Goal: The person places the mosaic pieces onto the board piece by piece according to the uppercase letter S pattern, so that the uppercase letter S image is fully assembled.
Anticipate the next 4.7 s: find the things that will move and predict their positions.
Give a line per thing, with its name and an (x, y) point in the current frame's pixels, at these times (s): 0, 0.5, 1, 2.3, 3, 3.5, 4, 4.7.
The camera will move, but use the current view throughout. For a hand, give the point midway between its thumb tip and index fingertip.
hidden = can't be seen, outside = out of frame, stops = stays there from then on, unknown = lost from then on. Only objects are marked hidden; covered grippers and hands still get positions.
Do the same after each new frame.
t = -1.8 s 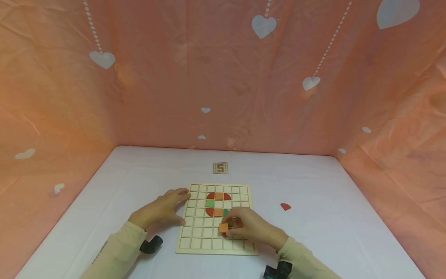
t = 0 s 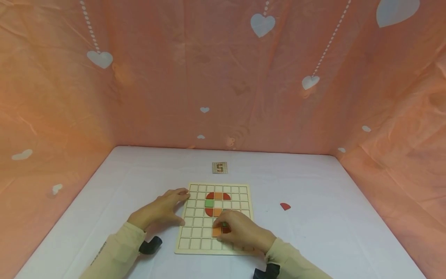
red quarter-circle mosaic tile: (285, 206) (285, 206) (285, 206) (285, 206) (285, 204) (279, 198) (275, 188) (268, 187)
right hand: (211, 234) (212, 230) (232, 206) (274, 200) (282, 207) (274, 199) (270, 188) (263, 186)

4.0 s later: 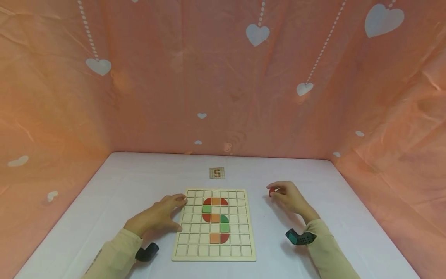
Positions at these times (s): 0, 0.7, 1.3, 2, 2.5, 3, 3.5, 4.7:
red quarter-circle mosaic tile: (272, 192) (264, 191) (254, 193) (243, 201) (236, 203) (228, 209) (219, 215) (203, 235)
right hand: (266, 192) (260, 191) (252, 193) (239, 200) (233, 202) (225, 207) (217, 214) (197, 234)

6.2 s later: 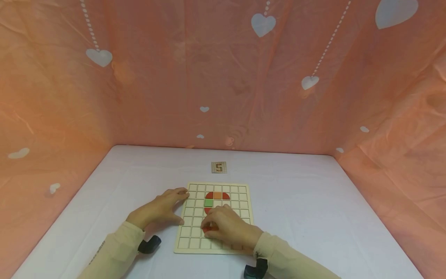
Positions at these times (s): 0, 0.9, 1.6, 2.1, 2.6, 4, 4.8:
left hand: (184, 210) (184, 209) (185, 210) (184, 209) (184, 209) (182, 207) (179, 193)
right hand: (199, 233) (200, 228) (212, 207) (222, 197) (233, 188) (242, 183) (244, 184)

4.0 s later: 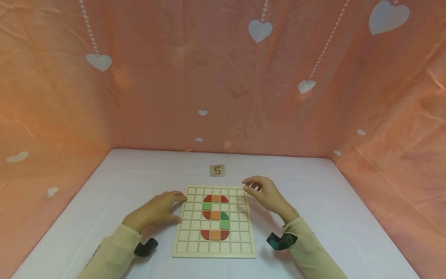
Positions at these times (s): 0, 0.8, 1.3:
left hand: (181, 210) (178, 196) (174, 188)

